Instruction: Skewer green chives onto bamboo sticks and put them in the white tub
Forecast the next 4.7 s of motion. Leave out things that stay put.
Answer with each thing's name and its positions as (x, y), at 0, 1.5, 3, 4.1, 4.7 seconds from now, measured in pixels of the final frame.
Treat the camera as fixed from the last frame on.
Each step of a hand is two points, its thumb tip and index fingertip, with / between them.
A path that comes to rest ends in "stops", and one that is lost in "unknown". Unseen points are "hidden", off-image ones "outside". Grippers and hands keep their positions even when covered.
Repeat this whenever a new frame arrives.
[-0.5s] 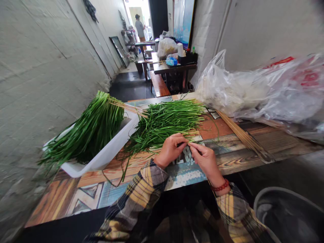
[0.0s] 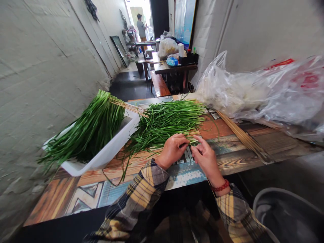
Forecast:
bamboo skewer: (195, 157) (206, 187) (210, 183) (206, 177) (207, 178)
left hand: (188, 144)/(191, 145) (184, 148)/(190, 144) (182, 137)/(182, 137) (193, 145)/(192, 147) (193, 145)/(194, 147)
right hand: (192, 147)/(192, 138) (194, 146)/(196, 138) (196, 148)/(192, 146) stops

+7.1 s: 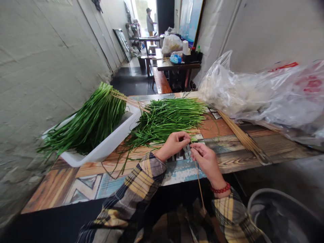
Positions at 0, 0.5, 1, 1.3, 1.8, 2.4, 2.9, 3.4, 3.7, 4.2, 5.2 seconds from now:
bamboo skewer: (198, 178) (206, 176) stops
small bunch of green chives: (191, 143) (193, 144) (188, 146) (187, 148) (187, 149) (192, 146) stops
left hand: (192, 140)/(191, 143) (194, 143)/(191, 148) (183, 133)/(185, 134) (187, 140)/(188, 140) (182, 135)/(182, 139) (192, 140)/(194, 141) (192, 139)/(193, 142) stops
right hand: (192, 149)/(190, 147) (193, 148)/(191, 151) (194, 148)/(193, 147) (192, 151)/(190, 149) (192, 150)/(190, 148) (196, 147)/(193, 142) (195, 149)/(191, 142) (195, 148)/(191, 142) (195, 149)/(191, 142) (195, 149)/(191, 142) (195, 148)/(198, 134)

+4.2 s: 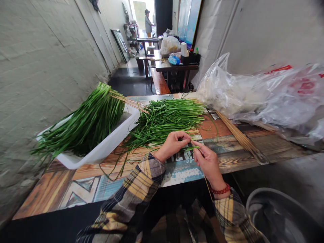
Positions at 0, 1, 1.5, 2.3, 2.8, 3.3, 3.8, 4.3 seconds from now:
small bunch of green chives: (191, 147) (191, 147) (192, 147) (191, 146) (181, 158) (184, 153) (188, 147) (190, 146)
left hand: (191, 140)/(191, 143) (191, 141)/(191, 144) (191, 141)/(191, 145) (189, 139)/(191, 140) (184, 140)/(185, 142) (182, 138)/(183, 140) (187, 138)/(189, 140) (190, 140)/(190, 142)
right hand: (194, 149)/(190, 142) (194, 149)/(197, 134) (194, 149)/(195, 136) (195, 148)/(193, 142) (187, 159)/(184, 157) (189, 154)/(187, 151) (194, 148)/(192, 144) (193, 148)/(191, 142)

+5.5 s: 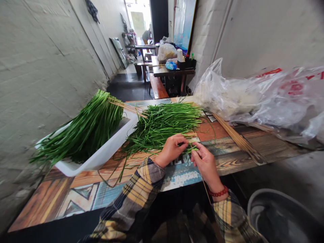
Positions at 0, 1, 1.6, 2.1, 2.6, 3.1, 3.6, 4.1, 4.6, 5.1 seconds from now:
bamboo skewer: (203, 181) (203, 181) (203, 180) (203, 180) (203, 181) (203, 181) (203, 181) (202, 182) (199, 187) (199, 187)
small bunch of green chives: (189, 149) (190, 149) (188, 150) (188, 150) (188, 150) (189, 149) (192, 148) (191, 150) (177, 165) (178, 165)
left hand: (188, 144)/(190, 147) (189, 145)/(190, 148) (188, 143)/(190, 145) (187, 143)/(190, 144) (188, 144)/(190, 145) (189, 145)/(190, 147) (190, 148)/(193, 150) (190, 150)/(190, 155) (182, 144)/(184, 144) (180, 143)/(182, 145)
right hand: (192, 150)/(191, 143) (192, 151)/(192, 144) (192, 151)/(189, 146) (191, 151)/(189, 145) (192, 151)/(189, 146) (192, 152)/(193, 140) (192, 151)/(193, 141) (191, 151)/(192, 148) (183, 168)/(183, 166) (182, 167)/(184, 166)

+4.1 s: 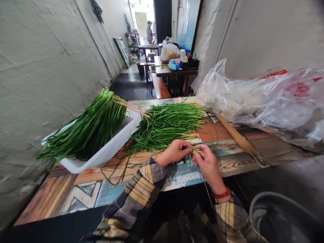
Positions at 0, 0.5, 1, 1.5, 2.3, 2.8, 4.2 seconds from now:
bamboo skewer: (205, 182) (201, 187) (201, 188) (202, 187) (207, 185) stops
small bunch of green chives: (194, 150) (180, 165) (180, 165) (183, 156) (191, 147) (191, 149) (193, 148)
left hand: (193, 150)/(193, 155) (185, 144)/(187, 144) (182, 143)/(184, 145) (180, 140)/(180, 142) (186, 141)/(188, 144) (191, 144)/(192, 147) (191, 145)/(193, 148)
right hand: (194, 151)/(195, 149) (185, 168)/(186, 166) (185, 167)/(186, 166) (188, 155)/(188, 153) (197, 149)/(195, 144) (195, 150)/(193, 146) (196, 150)/(198, 140)

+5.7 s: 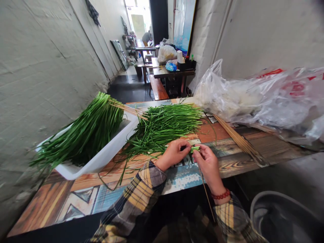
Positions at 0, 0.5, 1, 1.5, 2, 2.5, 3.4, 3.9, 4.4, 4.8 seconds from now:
small bunch of green chives: (193, 149) (192, 148) (189, 149) (191, 150) (191, 150) (191, 150) (192, 149) (193, 146) (195, 150) (188, 156)
left hand: (191, 148)/(192, 151) (190, 146)/(191, 148) (187, 141)/(188, 145) (188, 144)/(191, 144) (188, 144)/(191, 144) (189, 144)/(191, 147) (191, 147)/(191, 152) (193, 146)/(189, 154) (195, 150)/(193, 158) (188, 152)/(188, 150)
right hand: (194, 150)/(195, 147) (193, 151)/(192, 153) (193, 152)/(193, 156) (193, 153)/(191, 150) (194, 153)/(191, 146) (194, 153)/(190, 147) (194, 153)/(195, 141) (194, 153)/(194, 141) (193, 153)/(192, 145) (191, 155)/(191, 154)

